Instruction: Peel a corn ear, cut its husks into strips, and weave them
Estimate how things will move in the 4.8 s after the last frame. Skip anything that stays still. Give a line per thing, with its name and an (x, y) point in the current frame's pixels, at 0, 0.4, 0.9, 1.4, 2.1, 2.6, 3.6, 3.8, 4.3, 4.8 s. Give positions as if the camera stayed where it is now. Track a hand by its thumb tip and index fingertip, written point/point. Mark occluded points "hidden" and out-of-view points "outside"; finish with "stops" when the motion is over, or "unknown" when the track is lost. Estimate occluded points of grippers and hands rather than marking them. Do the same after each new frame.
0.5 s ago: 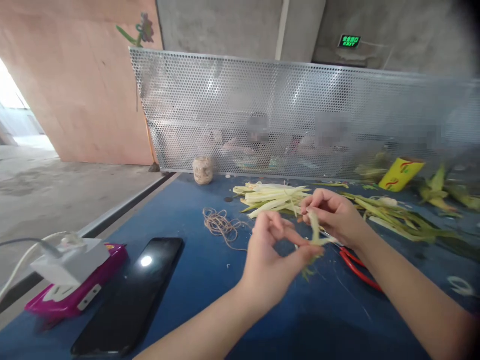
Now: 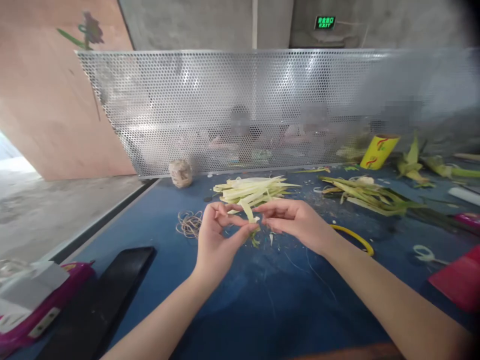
braided corn husk piece: (251, 222) (263, 230) (264, 236) (266, 235) (274, 251) (283, 266) (288, 277) (285, 271) (276, 254) (261, 232)
left hand: (254, 223)/(226, 218) (255, 231)/(236, 224) (261, 236)/(236, 222) (260, 236)/(240, 213) (269, 246)/(268, 245) (272, 258)/(279, 261) (275, 266)/(283, 269) (272, 259)/(278, 262) (262, 244)/(269, 249) (253, 233)/(250, 225)
right hand: (265, 223)/(257, 211) (272, 231)/(262, 197) (274, 235)/(261, 200) (271, 240)/(259, 202) (265, 224)/(256, 230) (262, 245)/(255, 250) (267, 248)/(266, 245) (265, 237)/(266, 238) (266, 237)/(249, 217) (263, 227)/(249, 211)

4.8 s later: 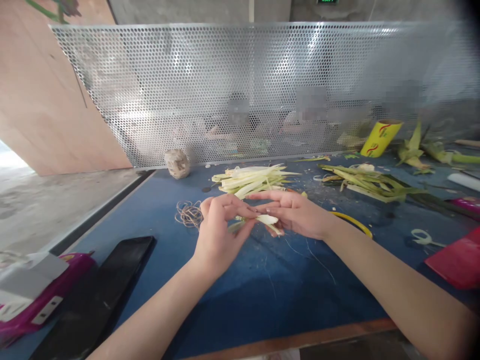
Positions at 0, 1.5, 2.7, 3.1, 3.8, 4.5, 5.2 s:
braided corn husk piece: (261, 219) (254, 208) (252, 212) (248, 211) (246, 210) (252, 218) (254, 219)
left hand: (252, 220)/(249, 212) (249, 211)/(239, 207) (257, 214)/(244, 210) (254, 214)/(239, 218) (252, 215)/(237, 216) (254, 211)/(228, 205) (258, 213)/(233, 206)
right hand: (264, 214)/(249, 198) (256, 219)/(250, 198) (255, 227)/(251, 228) (251, 232)/(243, 228) (251, 231)/(243, 229) (267, 215)/(260, 215) (268, 213)/(260, 212)

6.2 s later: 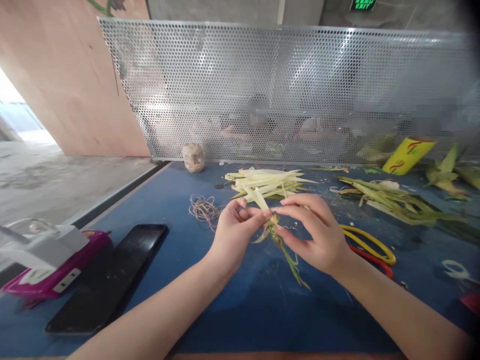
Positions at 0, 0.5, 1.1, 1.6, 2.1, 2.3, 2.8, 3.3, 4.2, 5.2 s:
left hand: (272, 211)/(250, 205) (275, 216)/(253, 209) (276, 216)/(253, 211) (269, 210)/(249, 208) (275, 219)/(259, 213) (273, 223)/(260, 216) (272, 214)/(253, 210) (272, 213)/(251, 206) (279, 216)/(260, 213) (271, 215)/(256, 211)
right hand: (278, 232)/(278, 215) (282, 226)/(276, 228) (288, 218)/(281, 216) (292, 222)/(286, 219) (269, 232)/(260, 234) (267, 237)/(250, 235) (273, 231)/(264, 232) (281, 220)/(273, 212) (283, 215)/(277, 214) (278, 223)/(271, 218)

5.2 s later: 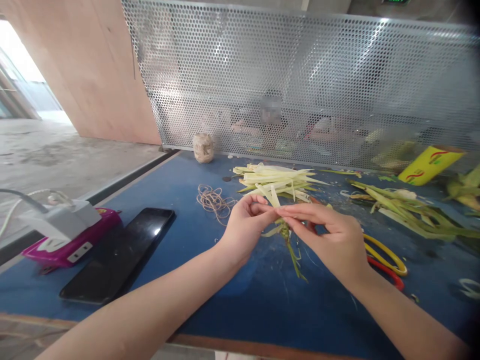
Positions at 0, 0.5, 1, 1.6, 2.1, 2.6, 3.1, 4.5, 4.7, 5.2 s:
braided corn husk piece: (283, 224) (284, 225) (281, 229) (277, 235) (286, 234) (284, 234) (287, 229) (285, 230) (287, 228) (287, 226)
left hand: (282, 209)/(266, 205) (283, 211)/(266, 206) (285, 218)/(266, 202) (280, 225)/(266, 203) (286, 219)/(270, 204) (289, 221)/(270, 206) (285, 215)/(268, 203) (285, 224)/(273, 204) (287, 217)/(269, 202) (289, 216)/(267, 202)
right hand: (289, 219)/(283, 213) (294, 220)/(285, 211) (298, 227)/(283, 221) (293, 232)/(282, 234) (297, 228)/(283, 226) (297, 227)/(287, 226) (293, 223)/(287, 219) (295, 225)/(291, 230) (298, 222)/(292, 222) (297, 212)/(286, 208)

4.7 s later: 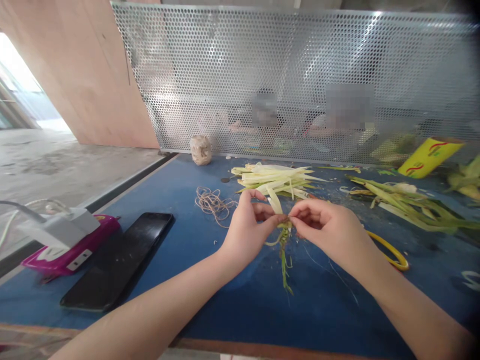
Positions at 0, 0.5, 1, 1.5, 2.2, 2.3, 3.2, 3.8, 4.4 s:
braided corn husk piece: (284, 228) (284, 226) (284, 233) (286, 234) (285, 222) (284, 221) (289, 227) (293, 233) (289, 228)
thin tan rubber band: hidden hidden hidden hidden (284, 211) (286, 211) (290, 213) (298, 221) (292, 218)
left hand: (285, 217)/(266, 202) (286, 216)/(264, 202) (284, 222)/(269, 207) (286, 225)/(271, 210) (283, 210)/(260, 202) (283, 211)/(261, 202) (291, 216)/(267, 199) (297, 220)/(273, 200) (296, 220)/(273, 194)
right hand: (295, 221)/(290, 222) (294, 211)/(283, 208) (291, 224)/(283, 229) (296, 229)/(294, 235) (289, 209)/(288, 210) (288, 207)/(289, 209) (297, 212)/(281, 195) (305, 217)/(293, 209) (291, 216)/(300, 234)

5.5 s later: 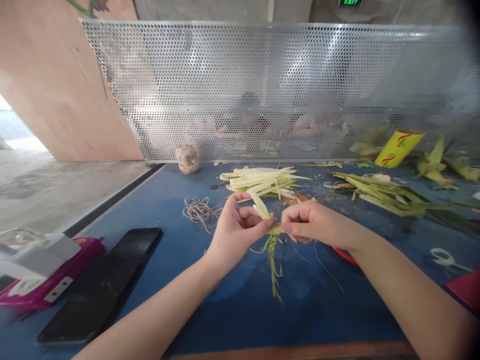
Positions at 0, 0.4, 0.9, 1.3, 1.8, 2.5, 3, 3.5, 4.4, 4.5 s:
braided corn husk piece: (274, 232) (269, 232) (273, 230) (267, 231) (269, 235) (273, 221) (273, 226) (275, 228) (271, 232) (271, 230)
left hand: (277, 223)/(254, 201) (274, 222)/(248, 207) (275, 221)/(251, 205) (271, 220)/(249, 204) (277, 225)/(258, 204) (272, 227)/(260, 191) (266, 222)/(256, 188) (280, 226)/(257, 198) (265, 224)/(254, 192) (264, 224)/(258, 193)
right hand: (277, 234)/(292, 242) (267, 246)/(294, 254) (275, 218)/(268, 220) (269, 230)/(262, 227) (266, 234)/(264, 232) (274, 218)/(273, 220) (271, 216)/(272, 220) (274, 211)/(273, 222) (274, 220)/(272, 226) (274, 218)/(274, 224)

